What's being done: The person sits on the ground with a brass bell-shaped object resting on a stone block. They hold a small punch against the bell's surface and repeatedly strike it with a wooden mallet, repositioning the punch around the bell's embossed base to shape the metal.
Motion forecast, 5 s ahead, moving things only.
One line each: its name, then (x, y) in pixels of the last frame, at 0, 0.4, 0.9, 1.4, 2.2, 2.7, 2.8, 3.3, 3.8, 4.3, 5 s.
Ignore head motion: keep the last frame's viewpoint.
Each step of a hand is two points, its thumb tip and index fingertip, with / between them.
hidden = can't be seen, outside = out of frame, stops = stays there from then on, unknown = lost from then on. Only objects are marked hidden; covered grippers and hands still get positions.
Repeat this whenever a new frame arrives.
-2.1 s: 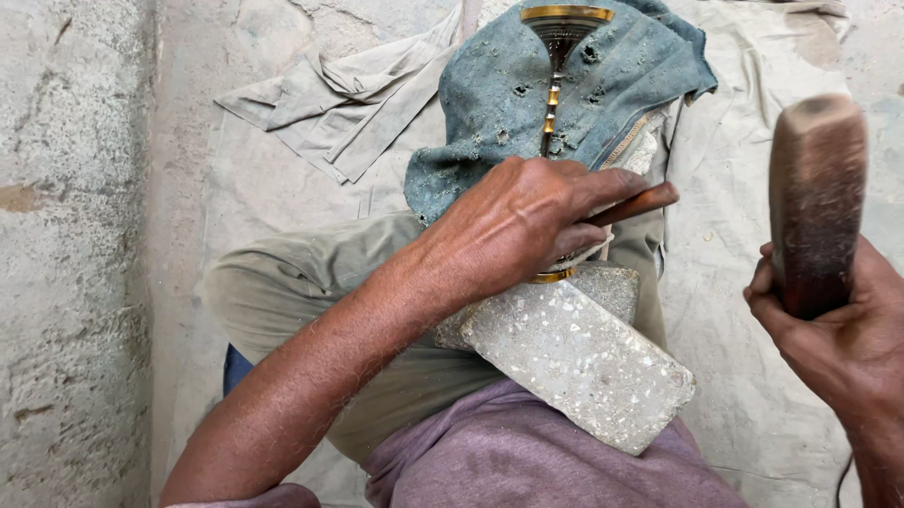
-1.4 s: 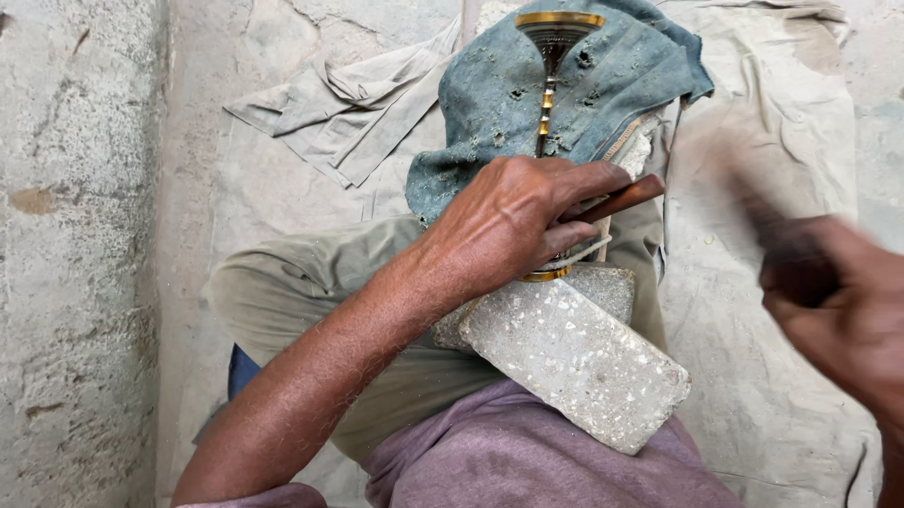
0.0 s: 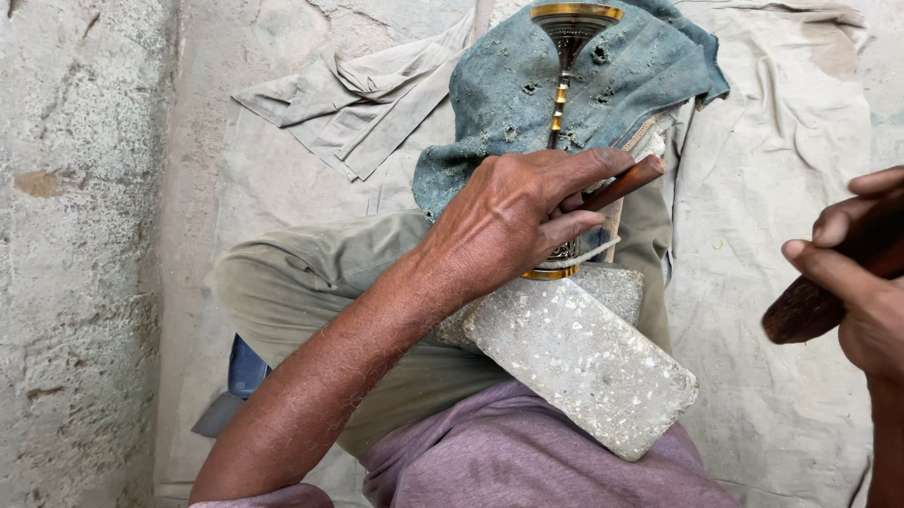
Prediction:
dark wooden mallet: (864, 262) (863, 266) (855, 152) (858, 130) (835, 188) (804, 165) (778, 165) (720, 167) (858, 173) (859, 131) (737, 182)
small brown-handled punch: (619, 186) (615, 186) (614, 185) (613, 184) (625, 185) (627, 187) (626, 182) (622, 176) (621, 172) (615, 167) (607, 164)
left hand: (603, 232)/(630, 155) (598, 232)/(626, 153) (598, 229)/(621, 152) (597, 230)/(621, 149) (604, 225)/(623, 172) (606, 223)/(625, 175) (604, 227)/(634, 169) (605, 218)/(636, 154) (601, 217)/(634, 149) (595, 209)/(626, 139) (594, 205)/(623, 132)
right hand: (790, 244)/(838, 201) (799, 248)/(851, 199) (800, 244)/(828, 207) (798, 233)/(827, 189) (734, 276)/(757, 243) (754, 269)/(762, 236) (749, 259)/(766, 219) (744, 233)/(764, 200) (746, 221)/(778, 169) (740, 212)/(781, 168) (765, 248)/(780, 207)

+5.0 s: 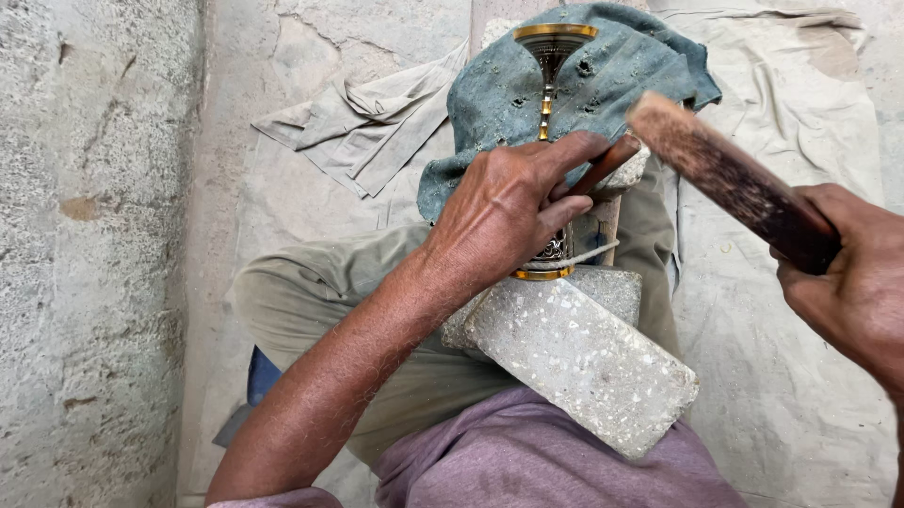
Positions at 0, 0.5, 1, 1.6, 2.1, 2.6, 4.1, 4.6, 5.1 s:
dark wooden mallet: (737, 183) (854, 219) (853, 153) (810, 152) (840, 222) (826, 262) (781, 277) (706, 280) (680, 278)
small brown-handled punch: (600, 169) (597, 171) (592, 169) (588, 173) (595, 185) (586, 174) (466, 173) (374, 235) (538, 183)
left hand: (590, 209)/(613, 138) (588, 214)/(607, 143) (580, 210)/(596, 145) (581, 213)/(598, 145) (580, 227)/(605, 155) (581, 224)/(600, 149) (476, 208)/(464, 149) (382, 248)/(372, 223) (554, 232)/(547, 189)
right hand: (771, 248)/(782, 206) (784, 224)/(814, 174) (786, 226)/(811, 190) (780, 251)/(787, 252) (770, 241)/(784, 215) (764, 261)/(785, 237) (712, 312)/(731, 284) (661, 332)/(673, 298) (644, 339)/(652, 304)

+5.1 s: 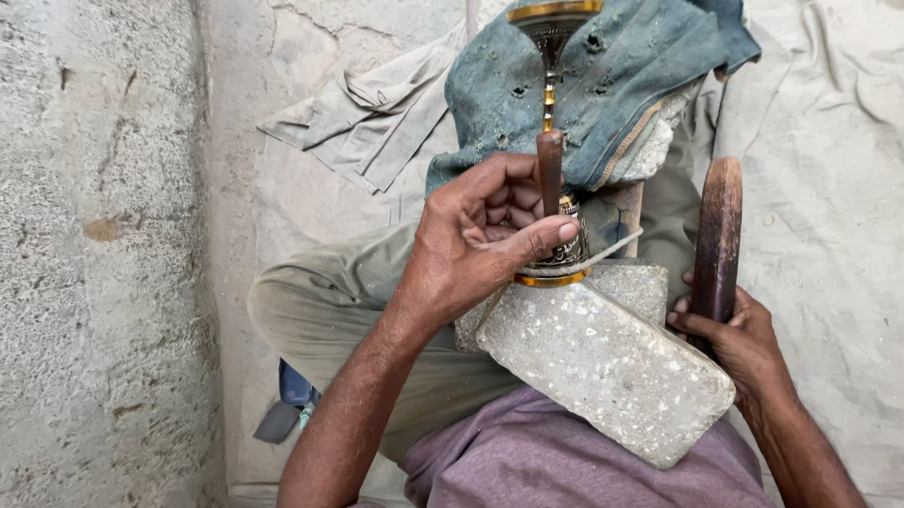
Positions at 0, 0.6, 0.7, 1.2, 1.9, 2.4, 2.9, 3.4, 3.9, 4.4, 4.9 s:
dark wooden mallet: (716, 254) (851, 322) (853, 326) (785, 318) (811, 316) (776, 297) (899, 341) (900, 271) outside (788, 253) (885, 331)
small brown-handled punch: (549, 175) (639, 240) (647, 247) (654, 272) (645, 264) (639, 254) (652, 245) (649, 246) (651, 242) (638, 239) (631, 224)
left hand: (569, 227)/(560, 179) (617, 278)/(664, 209) (635, 272)/(685, 226) (615, 282)/(674, 256) (615, 291)/(698, 248) (609, 285)/(684, 231) (613, 270)/(685, 221) (615, 276)/(701, 231) (620, 267)/(679, 217) (609, 261)/(651, 207) (600, 256)/(640, 206)
right hand: (678, 321)/(686, 283) (760, 341)/(802, 294) (756, 353)/(790, 314) (753, 363)/(785, 353) (756, 343)/(786, 342) (766, 335)/(793, 330) (810, 301)/(823, 308) (807, 300)/(834, 306) (856, 295)/(861, 311) (775, 317)/(807, 307) (802, 331)/(846, 288)

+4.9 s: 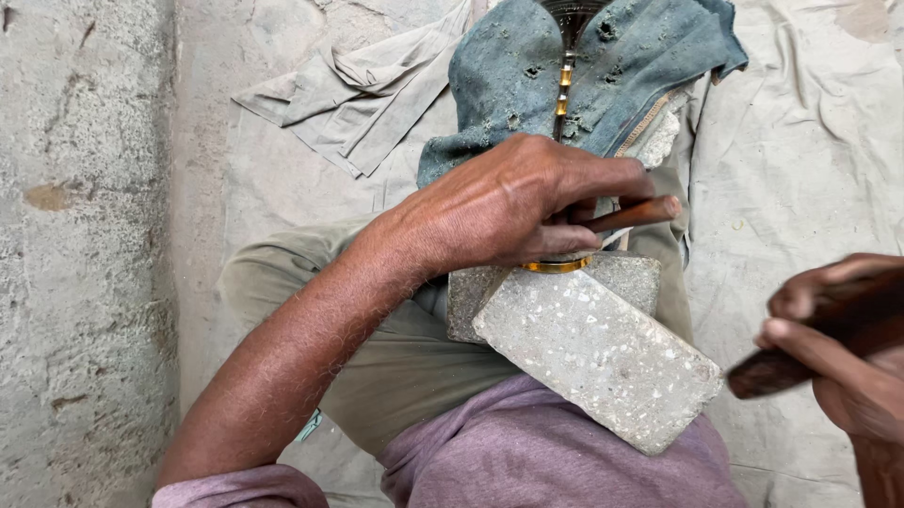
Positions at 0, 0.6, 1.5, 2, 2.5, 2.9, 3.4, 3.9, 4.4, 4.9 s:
dark wooden mallet: (845, 327) (858, 311) (642, 254) (642, 254) hidden hidden hidden (637, 252) (662, 275) (642, 277)
small brown-handled punch: (629, 216) (634, 243) (423, 142) (460, 193) (493, 239) (517, 273) (439, 238) (378, 210) (516, 160) (551, 154)
engraved black and brass bell-shaped goblet: (558, 127) (558, 127) (558, 127) (553, 136) (572, 138) (571, 140) (565, 138) stops
left hand: (596, 247)/(639, 198) (602, 269)/(663, 226) (451, 176)/(428, 127) (540, 274)/(495, 201) (519, 259)/(518, 185) (516, 275)/(534, 244) (490, 262)/(499, 240) (356, 220)/(376, 196) (534, 206)/(529, 156) (558, 201)/(557, 152)
right hand: (770, 327)/(811, 288) (774, 308)/(796, 293) (689, 338)/(717, 281) (633, 240)/(624, 207) (581, 259)/(598, 204) (585, 240)/(594, 190) (636, 206)/(633, 196) (655, 353)/(646, 310) (649, 351)/(663, 306) (633, 343)/(644, 298)

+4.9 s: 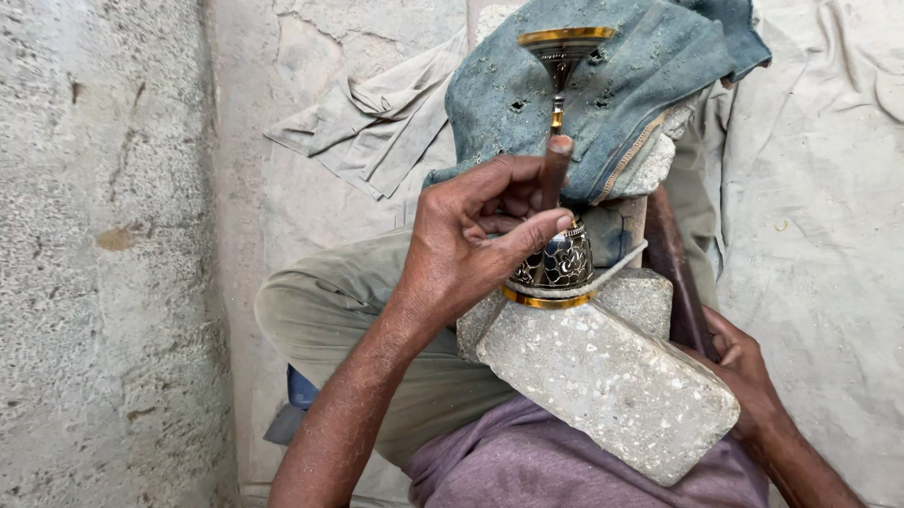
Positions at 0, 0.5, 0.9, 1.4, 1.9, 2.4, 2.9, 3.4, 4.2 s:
dark wooden mallet: (677, 282) (844, 264) (819, 230) (820, 221) outside (774, 128) (783, 143) (796, 135) outside
small brown-handled punch: (554, 175) (582, 174) (551, 213) (528, 209) (556, 214) (571, 211) (580, 211) (581, 212) (592, 211)
left hand: (562, 222)/(559, 173) (575, 226)/(577, 158) (568, 252)/(556, 194) (552, 243)/(533, 179) (573, 248)/(549, 187) (583, 250)/(560, 187) (586, 250)/(570, 184) (586, 254)/(574, 187) (587, 255)/(581, 184)
right hand: (668, 353)/(682, 303) (752, 319)/(791, 279) (755, 305)/(770, 282) (739, 323)/(757, 268) (800, 224)/(836, 198) (854, 172)/(865, 131) (882, 185)/(898, 151) (885, 193)/outside (889, 207)/outside

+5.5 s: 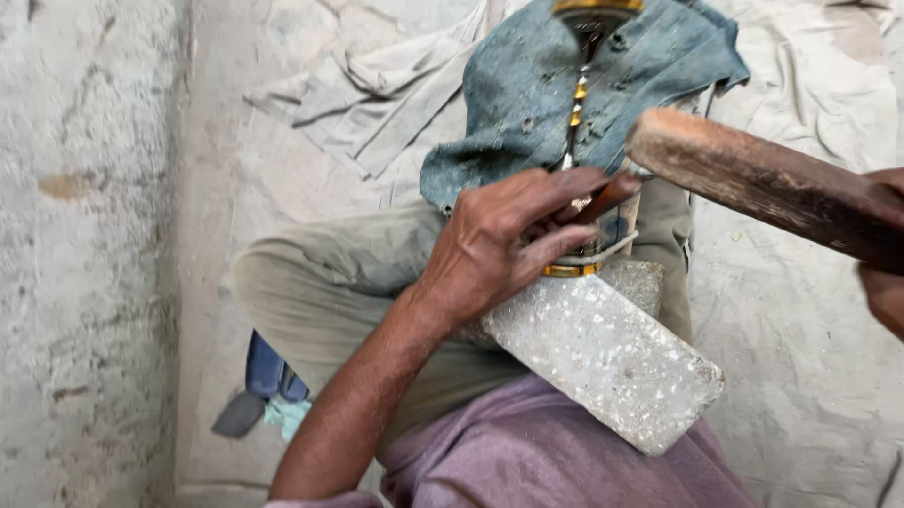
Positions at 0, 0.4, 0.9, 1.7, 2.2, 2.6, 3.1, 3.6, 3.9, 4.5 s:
dark wooden mallet: (784, 190) (872, 70) (728, 114) (872, 119) (801, 57) (879, 260) (749, 245) (675, 263) (693, 270) (770, 246)
small brown-handled punch: (602, 202) (552, 176) (567, 187) (556, 171) (569, 170) (585, 176) (570, 287) (558, 302) (503, 212) (627, 218)
left hand: (589, 238)/(602, 168) (573, 215)/(557, 156) (577, 224)/(558, 159) (575, 213)/(562, 144) (579, 217)/(566, 151) (586, 220)/(577, 156) (529, 301)/(557, 258) (521, 311)/(541, 271) (527, 256)/(517, 207) (603, 263)/(643, 202)
right hand: (844, 234)/(868, 237) (841, 199)/(862, 165) (807, 162)/(815, 123) (804, 168)/(815, 113) (795, 181)/(802, 121) (785, 188)/(791, 122) (710, 285)/(728, 240) (643, 290)/(655, 263) (662, 290)/(668, 261) (695, 322)/(716, 296)

